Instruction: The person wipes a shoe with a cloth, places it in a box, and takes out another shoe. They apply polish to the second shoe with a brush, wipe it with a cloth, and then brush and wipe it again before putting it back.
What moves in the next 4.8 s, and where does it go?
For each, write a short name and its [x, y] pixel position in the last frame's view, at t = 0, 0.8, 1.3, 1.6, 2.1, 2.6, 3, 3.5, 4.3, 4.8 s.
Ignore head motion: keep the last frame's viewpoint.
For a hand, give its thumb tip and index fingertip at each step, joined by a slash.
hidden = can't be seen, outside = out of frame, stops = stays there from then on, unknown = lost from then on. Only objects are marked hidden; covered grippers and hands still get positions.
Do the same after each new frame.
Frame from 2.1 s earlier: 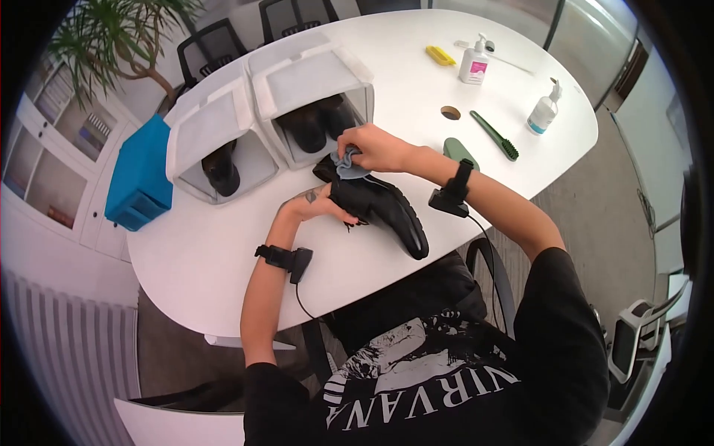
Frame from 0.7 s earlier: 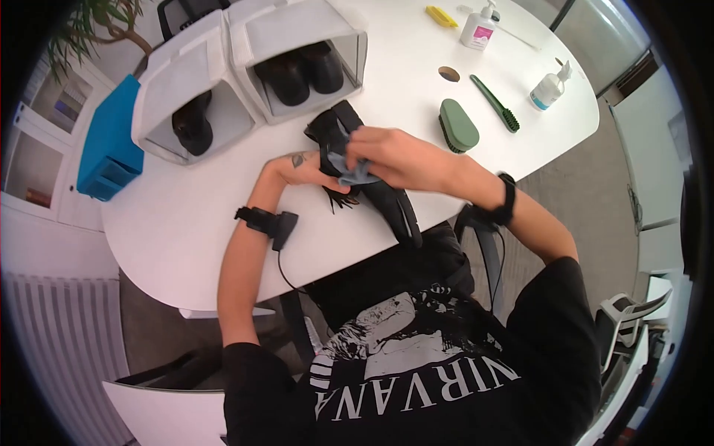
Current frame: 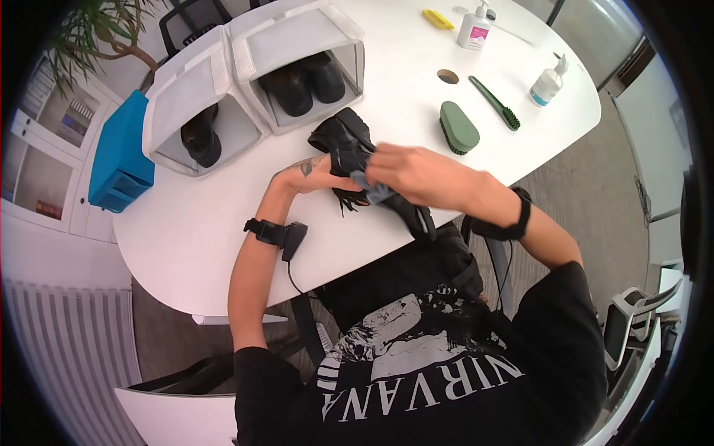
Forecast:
black leather lace-up shoe: [359, 167] [369, 172] [364, 171] [360, 172] [356, 175] [355, 135] [349, 154] [368, 161] [367, 169] [372, 144]
blue-grey cloth: [373, 187] [406, 186] [403, 166] [395, 164] [390, 173] [378, 164] [345, 130] [395, 136] [377, 139] [352, 175]
left hand: [360, 190]/[363, 175] [358, 170]/[357, 157] [364, 163]/[346, 166] [360, 161]/[350, 164] [360, 152]/[356, 163] [333, 114]/[345, 120] [335, 113]/[342, 120] [362, 127]/[356, 143] [355, 132]/[368, 134] [351, 129]/[368, 137]
right hand: [393, 187]/[380, 181] [425, 182]/[414, 173] [420, 167]/[409, 160] [409, 167]/[399, 161] [414, 172]/[403, 166] [397, 170]/[387, 160] [369, 144]/[357, 135] [412, 144]/[403, 133] [396, 142]/[385, 130] [381, 175]/[366, 169]

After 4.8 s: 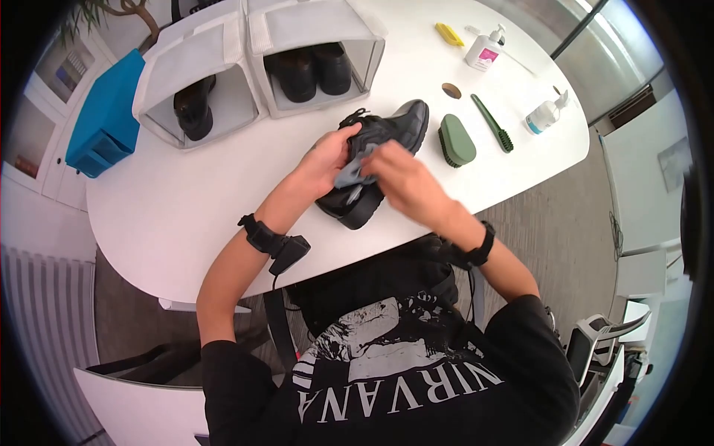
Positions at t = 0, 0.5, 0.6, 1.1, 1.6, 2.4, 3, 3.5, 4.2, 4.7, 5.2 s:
black leather lace-up shoe: [376, 143] [363, 166] [362, 164] [368, 160] [376, 150] [382, 156] [377, 161] [379, 153] [370, 165] [374, 163] [379, 166]
blue-grey cloth: [355, 171] [378, 147] [383, 150] [398, 125] [358, 196] [343, 210] [408, 143] [354, 201] [388, 143] [397, 135] [409, 135]
left hand: [357, 124]/[372, 135] [352, 126]/[369, 134] [353, 125]/[369, 133] [354, 125]/[371, 135] [356, 121]/[379, 135] [353, 111]/[387, 134] [357, 118]/[387, 131] [350, 115]/[383, 129] [356, 119]/[385, 131] [364, 122]/[387, 135] [379, 146]/[385, 147]
right hand: [384, 175]/[371, 166] [393, 154]/[371, 125] [397, 169]/[373, 135] [403, 145]/[388, 129] [385, 194]/[366, 182] [371, 211]/[351, 198] [420, 159]/[408, 144] [378, 210]/[361, 196] [399, 163]/[388, 148] [416, 148]/[407, 133] [419, 152]/[410, 139]

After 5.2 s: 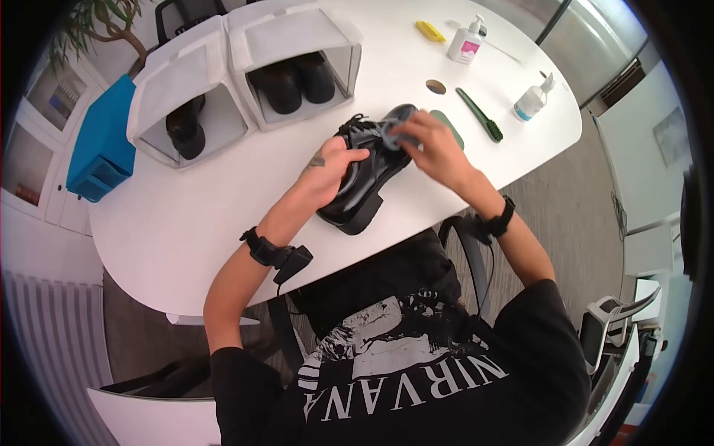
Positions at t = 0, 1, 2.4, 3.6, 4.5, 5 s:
black leather lace-up shoe: [367, 168] [332, 158] [360, 160] [356, 182] [377, 210] [378, 213]
blue-grey cloth: [393, 135] [366, 157] [421, 140] [303, 122] [373, 182] [385, 197]
left hand: [365, 149]/[372, 149] [340, 138]/[303, 152] [347, 168]/[324, 167] [348, 209]/[350, 192] [359, 224]/[367, 200] [366, 204]/[372, 180]
right hand: [405, 150]/[394, 138] [383, 160]/[371, 149] [422, 159]/[414, 132] [310, 126]/[298, 115] [390, 189]/[375, 176] [402, 198]/[382, 188]

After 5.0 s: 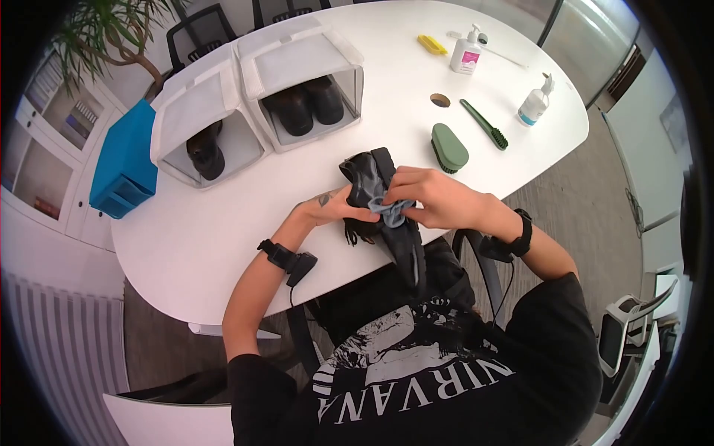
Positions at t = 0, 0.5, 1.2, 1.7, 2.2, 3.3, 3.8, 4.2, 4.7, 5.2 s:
black leather lace-up shoe: [387, 226] [348, 188] [358, 180] [354, 185] [356, 201] [356, 197] [359, 198] [357, 198] [357, 198] [351, 198]
blue-grey cloth: [390, 211] [369, 205] [383, 177] [388, 162] [381, 187] [377, 227] [406, 210] [408, 225] [408, 234] [367, 212]
left hand: [375, 218]/[381, 196] [349, 176]/[351, 171] [358, 160]/[347, 165] [361, 168]/[346, 176] [358, 172]/[335, 179] stops
right hand: [406, 211]/[388, 202] [390, 208]/[370, 202] [407, 185]/[387, 176] [400, 173]/[388, 162] [396, 201]/[381, 192] [399, 229]/[387, 221] [421, 219]/[410, 209] [427, 233]/[417, 225] [428, 238]/[418, 230] [388, 233]/[382, 226]

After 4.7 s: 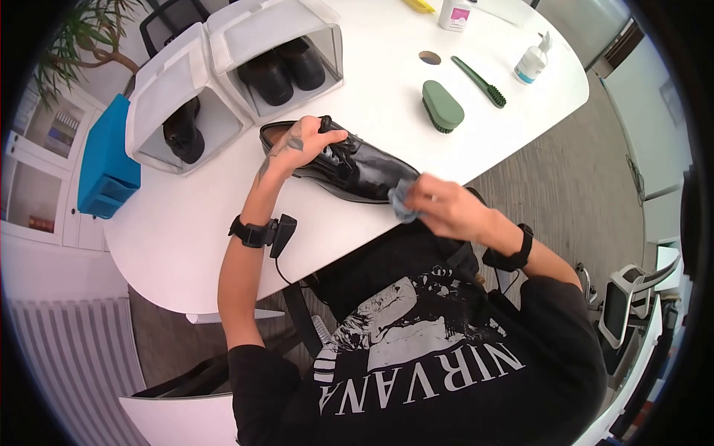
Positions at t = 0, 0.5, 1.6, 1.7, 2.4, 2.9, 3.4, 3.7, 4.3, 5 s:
blue-grey cloth: [402, 201] [354, 178] [365, 184] [367, 170] [373, 152] [384, 175] [379, 199] [351, 200] [365, 203] [375, 188]
right hand: [424, 204]/[413, 195] [379, 200]/[371, 193] [389, 183]/[370, 177] [389, 174]/[372, 168] [390, 163]/[377, 153] [400, 180]/[388, 170] [404, 203]/[390, 197] [382, 212]/[371, 207] [393, 217]/[387, 210] [404, 196]/[382, 192]

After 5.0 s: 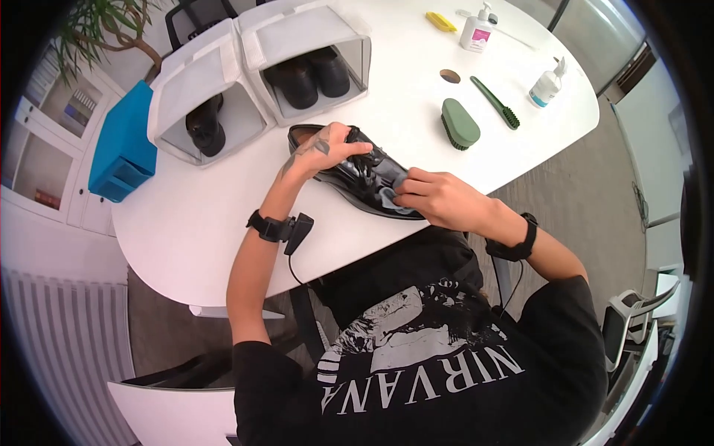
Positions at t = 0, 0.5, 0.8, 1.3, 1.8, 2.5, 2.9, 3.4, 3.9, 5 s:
blue-grey cloth: [394, 196] [426, 192] [389, 169] [386, 177] [384, 185] [382, 173] [382, 173] [408, 183] [415, 188] [392, 215]
right hand: [420, 206]/[400, 200] [438, 200]/[424, 189] [407, 178]/[393, 167] [404, 185]/[389, 176] [410, 196]/[392, 187] [401, 180]/[388, 169] [402, 181]/[388, 169] [420, 187]/[407, 175] [427, 192]/[415, 181] [415, 235]/[410, 224]

